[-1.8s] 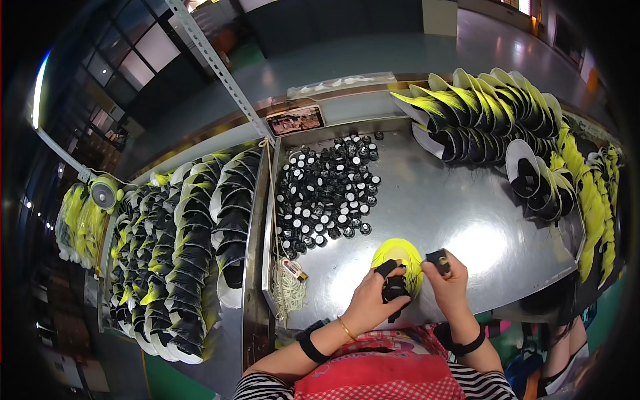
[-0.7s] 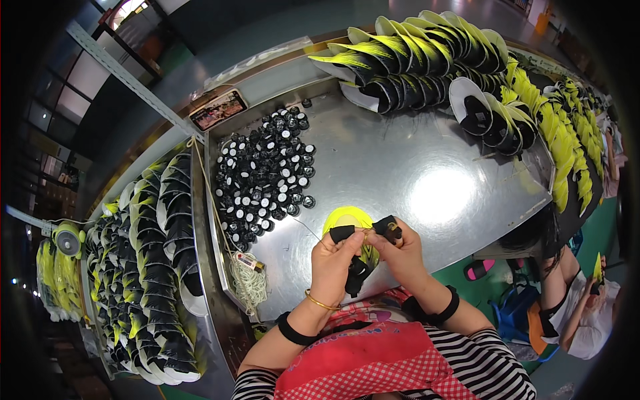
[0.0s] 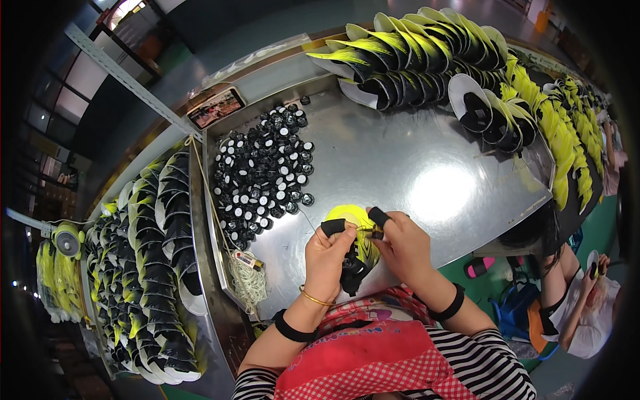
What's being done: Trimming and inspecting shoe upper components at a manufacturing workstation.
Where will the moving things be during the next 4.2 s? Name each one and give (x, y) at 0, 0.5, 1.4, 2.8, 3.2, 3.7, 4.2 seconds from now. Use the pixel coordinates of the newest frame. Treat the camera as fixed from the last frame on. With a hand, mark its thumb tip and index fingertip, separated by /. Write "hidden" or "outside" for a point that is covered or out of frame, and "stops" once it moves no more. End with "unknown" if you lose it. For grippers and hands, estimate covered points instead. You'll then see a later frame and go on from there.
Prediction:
yellow and black shoe upper: (355, 249) (353, 248) (362, 251) (368, 249) (374, 257) (374, 260) (376, 262)
small thread snips: (373, 233) (375, 229) (382, 224) (382, 227) (388, 220) (398, 208) (385, 219)
left hand: (352, 228)/(352, 225) (360, 237)/(357, 239) (359, 228)/(361, 225) (366, 235)/(365, 233) (369, 240)/(377, 242) (367, 242)/(375, 246) (371, 230)/(386, 241)
right hand: (376, 238)/(378, 216) (388, 229)/(383, 217) (359, 234)/(369, 226) (393, 230)/(390, 222) (394, 216)/(395, 212) (404, 210)/(403, 204) (384, 219)/(388, 210)

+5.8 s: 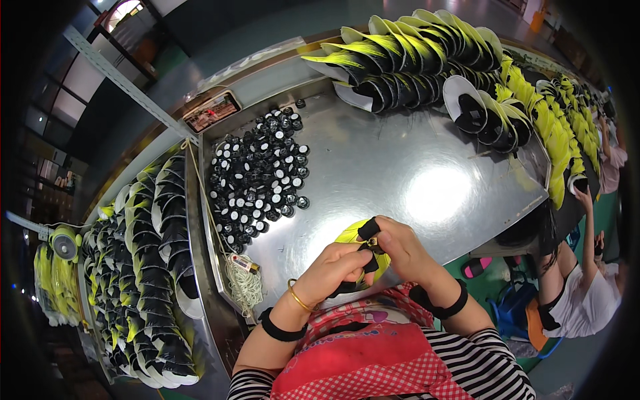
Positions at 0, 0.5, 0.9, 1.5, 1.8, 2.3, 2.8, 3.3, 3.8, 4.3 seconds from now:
yellow and black shoe upper: (364, 258) (376, 247) (367, 246) (366, 226) (359, 231) (367, 229) (353, 232) (350, 240) (351, 242) (327, 278)
small thread snips: (372, 242) (407, 230) (396, 243) (401, 231) (403, 225) (407, 215) (408, 200) (399, 208) hidden hidden
left hand: (368, 251)/(373, 276) (370, 259)/(360, 240) (362, 227)/(360, 223) (356, 206)/(361, 206) (350, 201)/(352, 201) (357, 231)/(341, 221) (355, 239)/(360, 225) (345, 247)/(356, 229) (337, 233)/(349, 224) (271, 297)/(269, 278)
right hand: (378, 235)/(372, 238) (379, 242)/(377, 235) (370, 248)/(373, 245) (364, 240)/(365, 230) (362, 236)/(359, 226) (384, 240)/(392, 211) (398, 244)/(392, 204) (387, 228)/(382, 210) (371, 233)/(373, 216) (358, 245)/(352, 234)

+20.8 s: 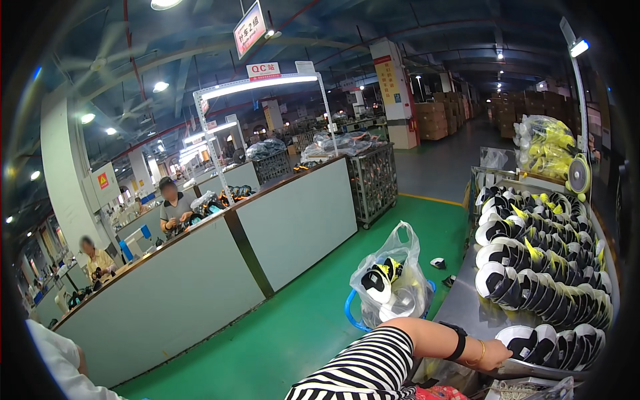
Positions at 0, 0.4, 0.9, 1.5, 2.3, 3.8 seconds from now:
left hand: (496, 365)/(501, 358) (494, 368)/(498, 360) (492, 370)/(498, 363) (488, 375)/(493, 372) outside (446, 390)/(448, 378)

